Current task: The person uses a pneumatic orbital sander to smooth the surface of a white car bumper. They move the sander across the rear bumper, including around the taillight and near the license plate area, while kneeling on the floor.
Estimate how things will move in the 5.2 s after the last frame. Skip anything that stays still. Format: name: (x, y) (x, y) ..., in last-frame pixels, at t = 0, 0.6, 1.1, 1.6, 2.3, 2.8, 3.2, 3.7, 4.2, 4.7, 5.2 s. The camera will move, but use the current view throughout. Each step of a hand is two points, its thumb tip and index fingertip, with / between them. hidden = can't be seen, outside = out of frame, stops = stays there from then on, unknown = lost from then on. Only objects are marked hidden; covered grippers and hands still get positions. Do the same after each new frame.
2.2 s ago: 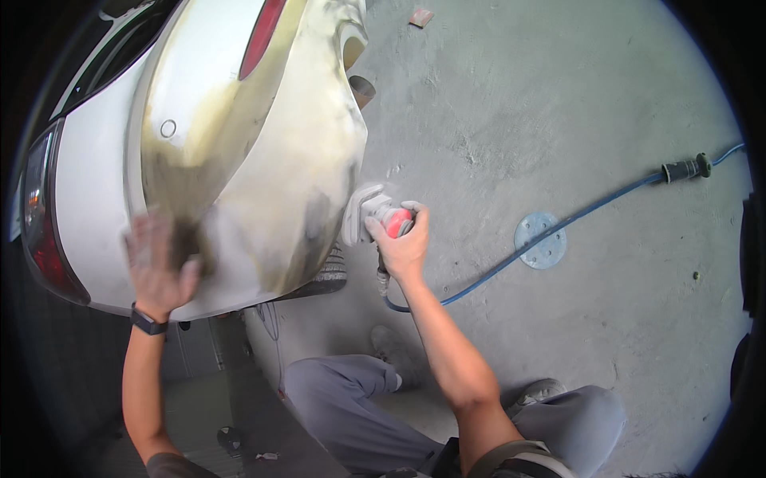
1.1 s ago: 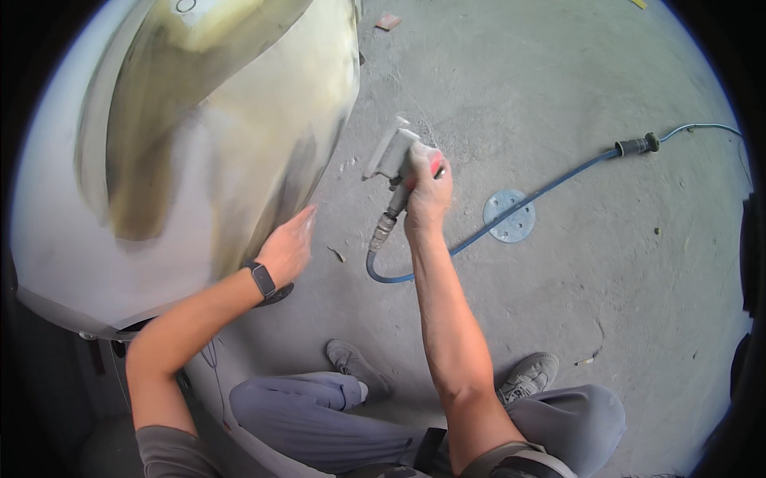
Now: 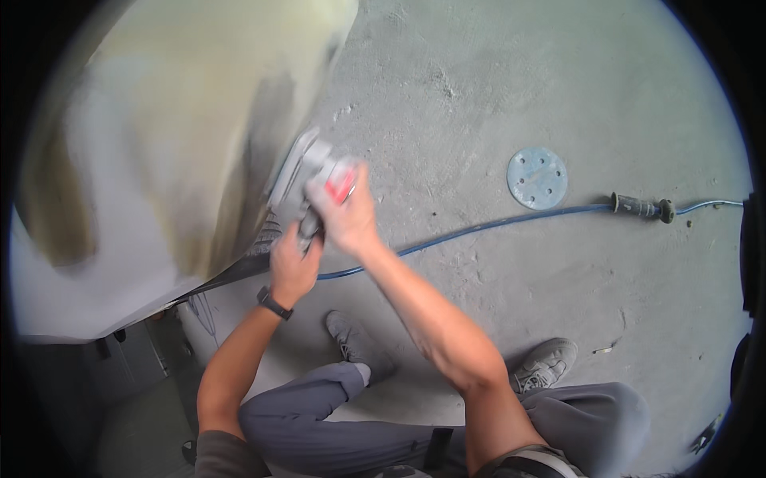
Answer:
grey and red pneumatic sander with blue hose: (318, 177) (371, 69) (280, 243) (361, 66) (281, 231) (343, 102) (347, 80) (263, 228) (320, 141) (346, 107) (335, 83)
left hand: (321, 232)/(314, 225) (380, 152)/(364, 161) (286, 286)/(278, 287) (375, 160)/(359, 166) (284, 280)/(276, 283) (352, 195)/(341, 191) (360, 184)/(344, 178) (299, 265)/(295, 243) (326, 230)/(309, 199) (324, 202)/(325, 188) (328, 195)/(328, 182)
right hand: (308, 177)/(341, 162) (366, 67)/(383, 81) (275, 243)/(293, 240) (359, 60)/(383, 75) (274, 235)/(297, 232) (332, 112)/(378, 108) (332, 93)/(386, 80) (259, 265)/(293, 204) (295, 169)/(352, 120) (324, 130)/(373, 94) (314, 115)/(374, 70)

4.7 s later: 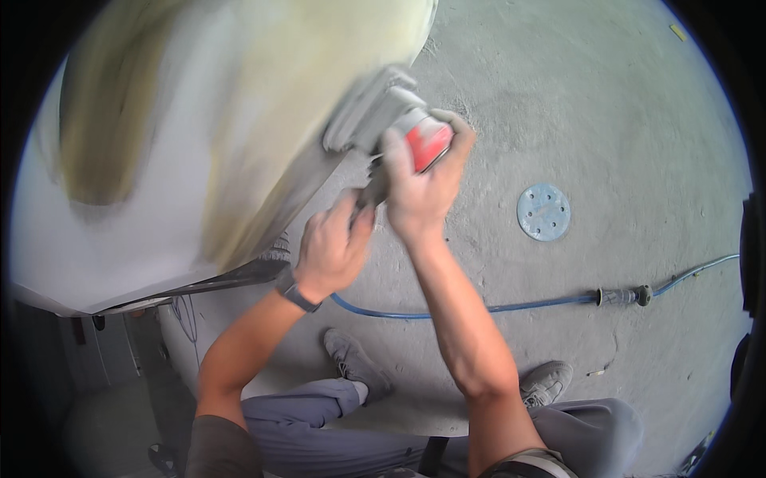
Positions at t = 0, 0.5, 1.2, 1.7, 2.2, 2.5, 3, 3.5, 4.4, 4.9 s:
grey and red pneumatic sander with blue hose: (399, 125) (397, 102) (418, 105) (282, 245) (307, 215) (358, 153) (291, 215) (358, 129) (400, 148) (300, 239)
left hand: (363, 210)/(362, 198) (370, 203)/(368, 192) (374, 207)/(375, 191) (312, 287)/(313, 261) (338, 266)/(334, 236) (354, 233)/(354, 210) (329, 270)/(320, 233) (359, 215)/(360, 187) (370, 229)/(358, 202) (302, 267)/(297, 262)
right hand: (380, 141)/(426, 118) (379, 125)/(434, 97) (386, 146)/(441, 110) (270, 287)/(282, 253) (292, 239)/(315, 201) (337, 182)/(383, 138) (280, 245)/(316, 194) (354, 144)/(415, 102) (388, 164)/(431, 139) (292, 267)/(309, 242)

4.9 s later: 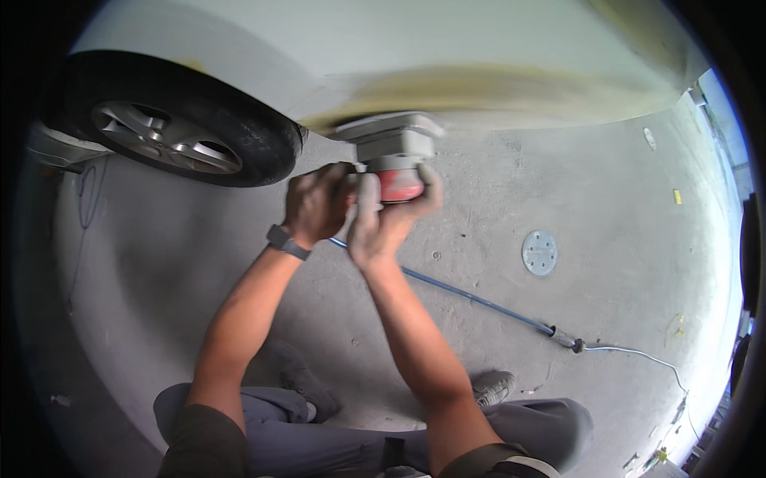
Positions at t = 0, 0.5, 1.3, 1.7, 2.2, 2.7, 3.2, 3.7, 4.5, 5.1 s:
grey and red pneumatic sander with blue hose: (393, 155) (452, 156) (425, 144) (440, 142) (389, 148) (328, 140) (487, 145) (399, 143) (408, 143) (337, 152)
left hand: (357, 185)/(352, 177) (418, 180)/(402, 178) (381, 166)/(371, 173) (391, 166)/(377, 175) (345, 168)/(339, 173) (285, 166)/(295, 158) (439, 166)/(416, 173) (376, 185)/(364, 170) (376, 174)/(368, 166) (302, 165)/(296, 180)
right hand: (366, 178)/(422, 165) (432, 170)/(472, 164) (393, 168)/(456, 156) (408, 165)/(470, 157) (350, 172)/(409, 158) (289, 180)/(341, 146) (459, 157)/(513, 160) (359, 173)/(425, 150) (369, 173)/(439, 154) (301, 183)/(369, 159)

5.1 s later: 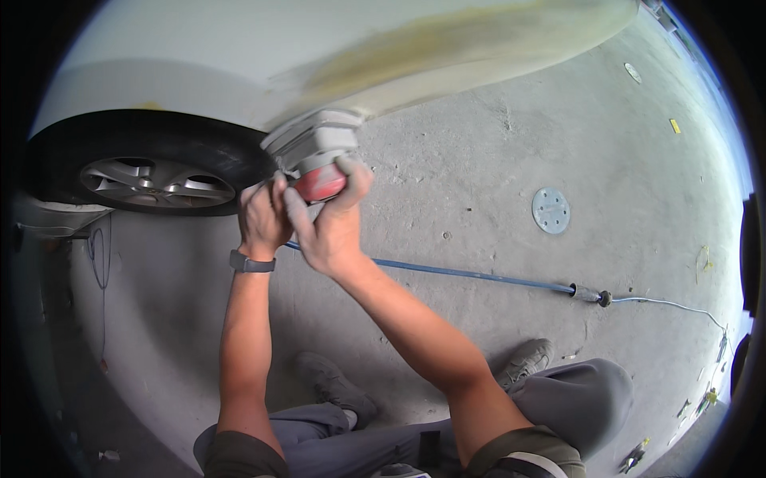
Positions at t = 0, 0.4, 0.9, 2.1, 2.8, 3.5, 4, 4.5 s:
grey and red pneumatic sander with blue hose: (318, 155) (392, 129) (345, 148) (320, 162) (346, 152) (422, 127) (337, 146) (456, 113)
left hand: (288, 176)/(287, 191) (354, 150)/(349, 163) (313, 166)/(310, 179) (289, 176)/(289, 191) (314, 165)/(310, 181) (384, 141)/(372, 160) (294, 159)/(293, 188) (414, 136)/(397, 151)
right hand: (290, 193)/(348, 153) (361, 160)/(426, 133) (322, 182)/(378, 148) (297, 198)/(344, 160) (321, 185)/(377, 149) (391, 154)/(449, 131) (308, 178)/(372, 144) (426, 134)/(485, 121)

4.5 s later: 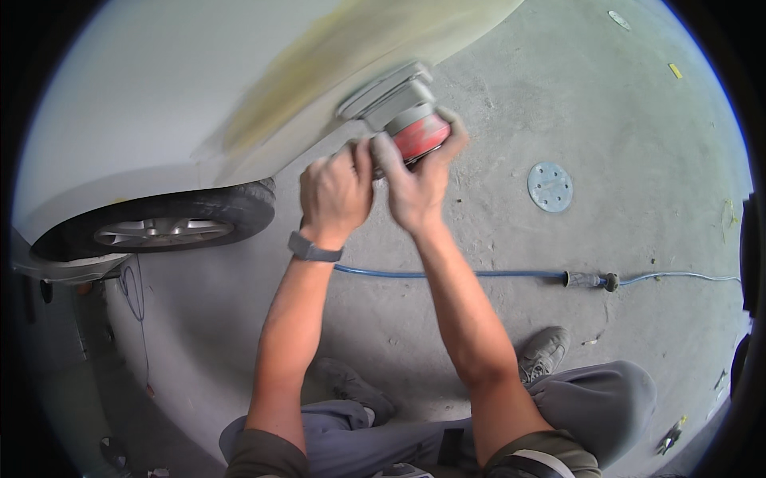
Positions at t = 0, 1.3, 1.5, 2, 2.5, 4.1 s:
grey and red pneumatic sander with blue hose: (403, 114) (416, 85) (497, 55) (453, 113) (469, 106) (356, 143)
left hand: (364, 148)/(357, 164) (371, 140)/(368, 142) (467, 87)/(449, 106) (428, 190)/(412, 164) (450, 14)/outside unknown
right hand: (372, 146)/(436, 114) (393, 124)/(460, 81) (486, 70)/(516, 61) (466, 113)/(458, 117) (488, 99)/(479, 105) (369, 129)/(368, 138)

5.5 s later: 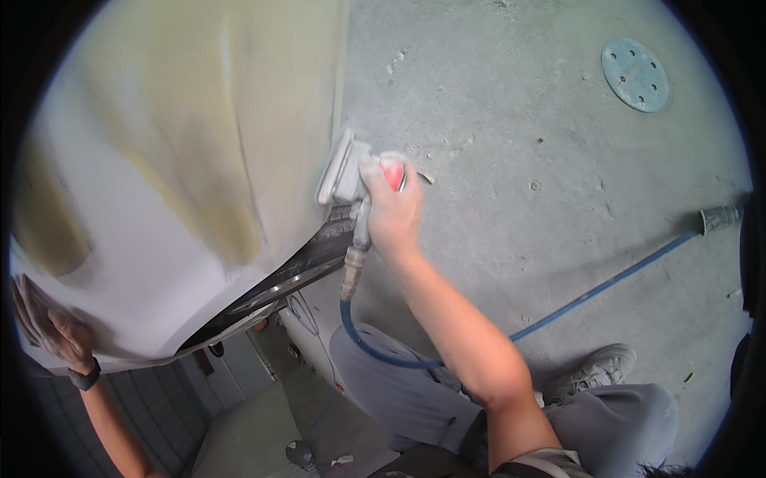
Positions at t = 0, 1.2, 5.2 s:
grey and red pneumatic sander with blue hose: (364, 174) (363, 177) (295, 245)
left hand: (54, 314)/(27, 279) (54, 312)/(27, 281) (72, 289)/(48, 279)
right hand: (364, 162)/(374, 167) (363, 166)/(372, 171) (302, 270)/(275, 262)

